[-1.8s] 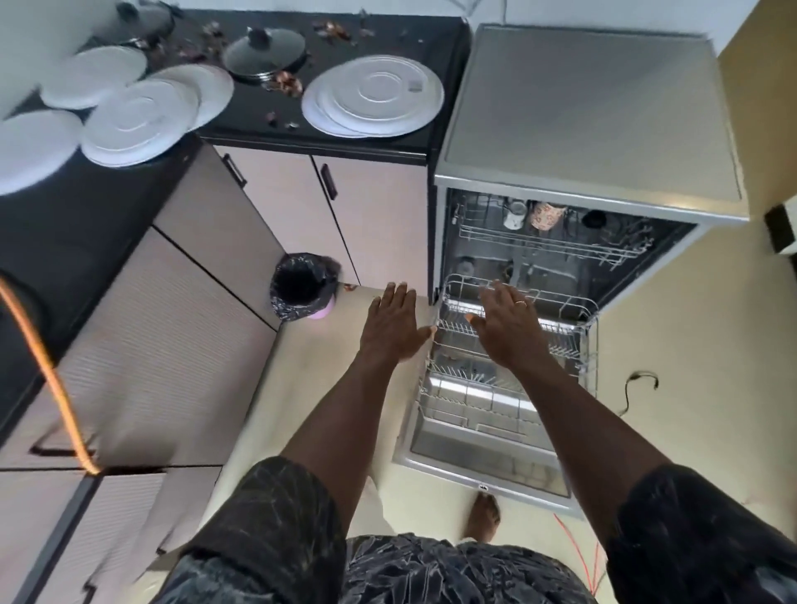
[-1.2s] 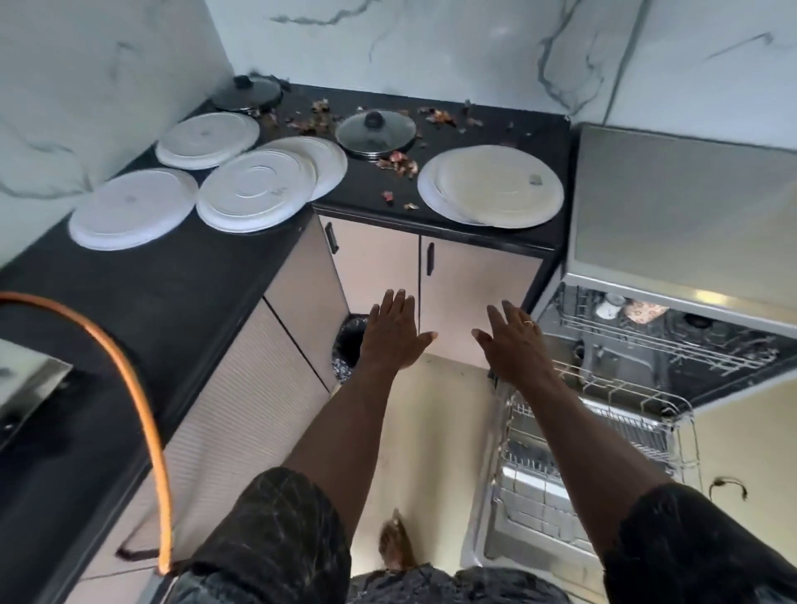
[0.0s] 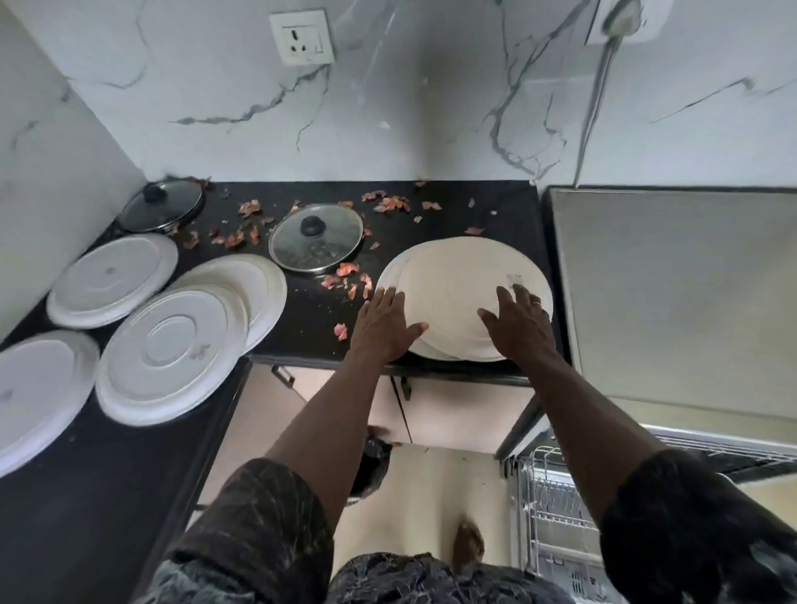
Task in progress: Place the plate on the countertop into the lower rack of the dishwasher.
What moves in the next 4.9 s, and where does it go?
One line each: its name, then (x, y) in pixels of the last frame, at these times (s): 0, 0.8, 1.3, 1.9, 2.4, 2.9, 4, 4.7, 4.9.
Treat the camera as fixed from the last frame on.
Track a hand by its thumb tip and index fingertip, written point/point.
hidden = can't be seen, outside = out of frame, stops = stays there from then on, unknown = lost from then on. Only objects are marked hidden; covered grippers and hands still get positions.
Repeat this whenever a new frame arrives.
white plate: (473, 296) (473, 291) (469, 294) (485, 296) (642, 403) outside outside (787, 593) (777, 592)
left hand: (424, 319)/(398, 287) (441, 263)/(420, 242) (444, 260)/(420, 238) (469, 250)/(443, 239) (637, 340)/(595, 317) (782, 548)/(780, 497) (756, 530)/(761, 502) (749, 524)/(752, 502) (737, 525)/(742, 500)
right hand: (483, 312)/(503, 293) (503, 309)/(541, 301) (500, 307)/(546, 302) (523, 315)/(570, 323) (720, 459)/(769, 487) outside outside outside outside

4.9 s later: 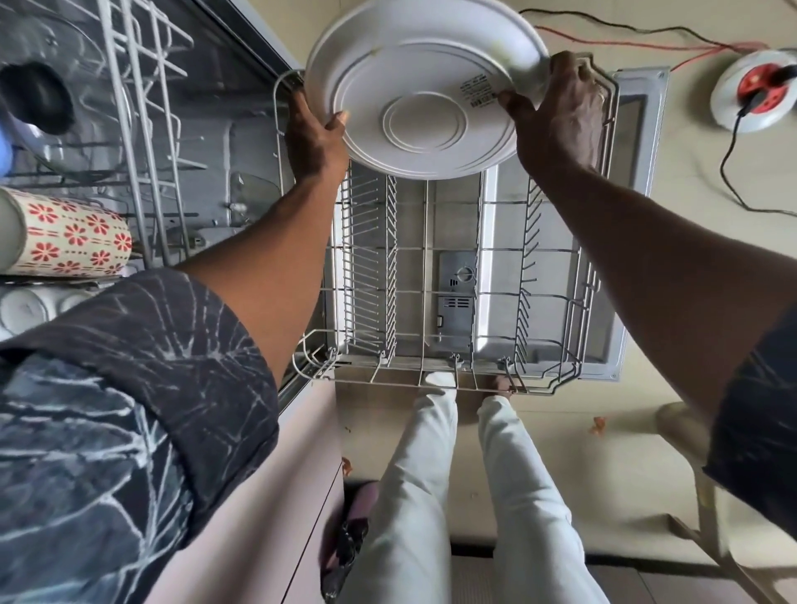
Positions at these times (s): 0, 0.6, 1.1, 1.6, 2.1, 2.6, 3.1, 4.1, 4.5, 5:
white plate: (427, 90) (427, 91) (431, 92) (438, 102) stops
left hand: (342, 109)/(302, 87) (352, 103)/(317, 95) (369, 127)/(327, 122) (434, 243)/(376, 201) outside/(143, 524) outside outside outside outside outside
right hand: (509, 90)/(549, 67) (524, 95)/(539, 75) (518, 136)/(540, 117) (488, 213)/(506, 165) (349, 570)/(352, 413) outside outside outside outside outside

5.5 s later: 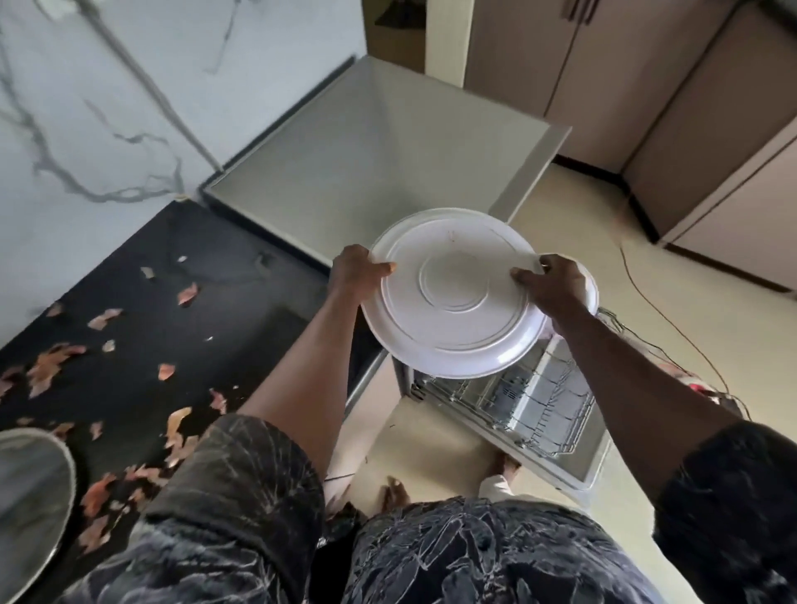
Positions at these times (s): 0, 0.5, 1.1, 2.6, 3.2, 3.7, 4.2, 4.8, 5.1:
white plate: (455, 291) (589, 297) (562, 353) (557, 287) (553, 293) stops
left hand: (393, 263)/(372, 268) (541, 263)/(515, 255) (527, 325)/(510, 316) (520, 278)/(513, 265) (526, 280)/(509, 271) (534, 300)/(515, 288) (558, 302)/(534, 283) (550, 259)/(530, 224) (438, 268)/(415, 235)
right hand: (511, 269)/(533, 262) (645, 291)/(660, 290) (600, 362)/(616, 363) (588, 304)/(598, 311) (587, 309)/(595, 318) (580, 326)/(589, 326) (579, 313)/(587, 308) (559, 260)/(563, 248) (467, 253)/(472, 236)

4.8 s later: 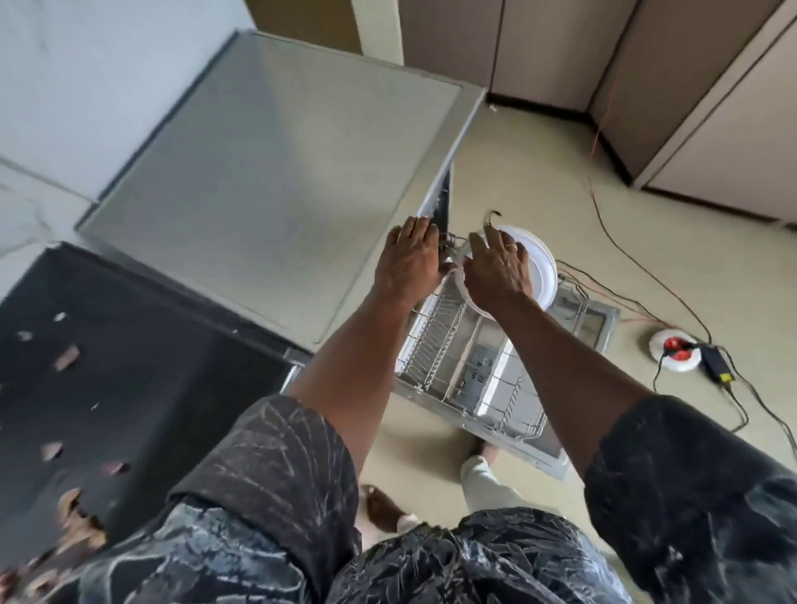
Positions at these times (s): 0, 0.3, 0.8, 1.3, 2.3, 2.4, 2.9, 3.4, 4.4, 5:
white plate: hidden hidden outside outside outside outside outside outside (249, 355) (462, 303)
left hand: (454, 262)/(431, 222) (317, 299)/(289, 262) (85, 431)/(33, 413) outside outside outside outside outside (164, 344)/(153, 362) (399, 259)/(365, 252)
right hand: (467, 260)/(474, 243) (351, 276)/(357, 252) (139, 398)/(138, 365) outside outside outside outside outside (310, 314)/(342, 291) (545, 303)/(574, 297)

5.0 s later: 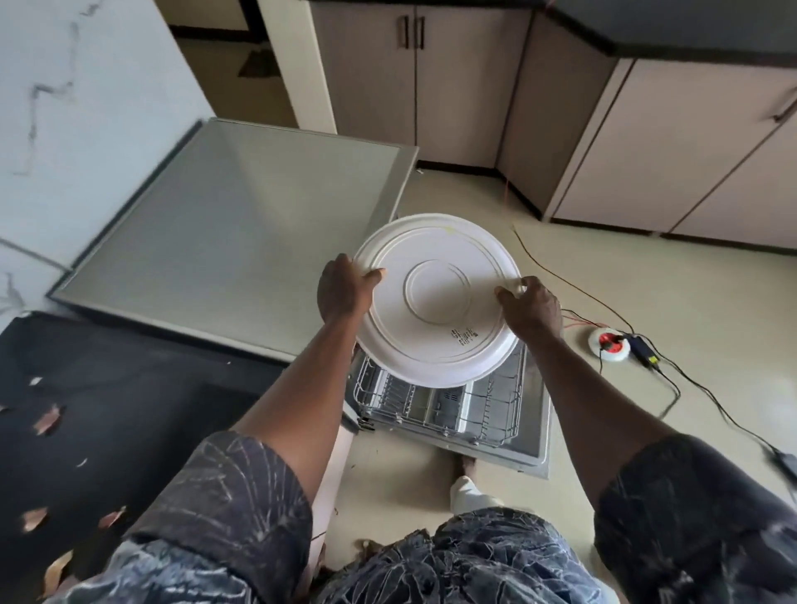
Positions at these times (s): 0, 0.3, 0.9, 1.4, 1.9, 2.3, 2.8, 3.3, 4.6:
white plate: (437, 299) (492, 299) (465, 308) (464, 269) (461, 276) (460, 284) (459, 298) stops
left hand: (382, 268)/(352, 269) (448, 279)/(425, 271) (428, 311)/(411, 306) (426, 268)/(415, 268) (426, 272)/(414, 270) (426, 280)/(416, 277) (425, 291)/(414, 289) (434, 297)/(414, 287) (398, 318)/(368, 286)
right hand: (500, 288)/(520, 283) (546, 303)/(563, 301) (500, 310)/(511, 313) (494, 278)/(504, 283) (490, 288)/(500, 290) (491, 295)/(502, 297) (489, 305)/(501, 308) (495, 313)/(503, 311) (402, 307)/(407, 284)

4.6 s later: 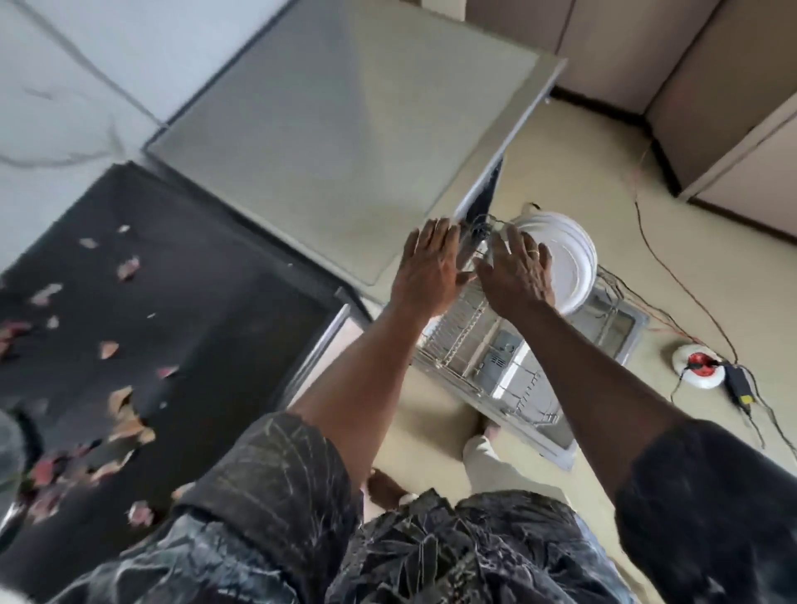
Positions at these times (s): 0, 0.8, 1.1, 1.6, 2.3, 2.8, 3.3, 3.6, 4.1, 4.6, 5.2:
white plate: hidden outside outside outside outside outside outside outside (165, 377) (403, 291) (566, 250)
left hand: (472, 270)/(449, 224) (76, 479)/(0, 474) outside outside outside outside outside outside (72, 389)/(34, 371) (334, 272)/(307, 248) (506, 220)/(488, 192)
right hand: (481, 259)/(494, 234) (98, 441)/(96, 398) outside outside outside outside outside outside/(19, 412) (231, 306)/(244, 269) (489, 264)/(506, 235) (639, 270)/(657, 251)

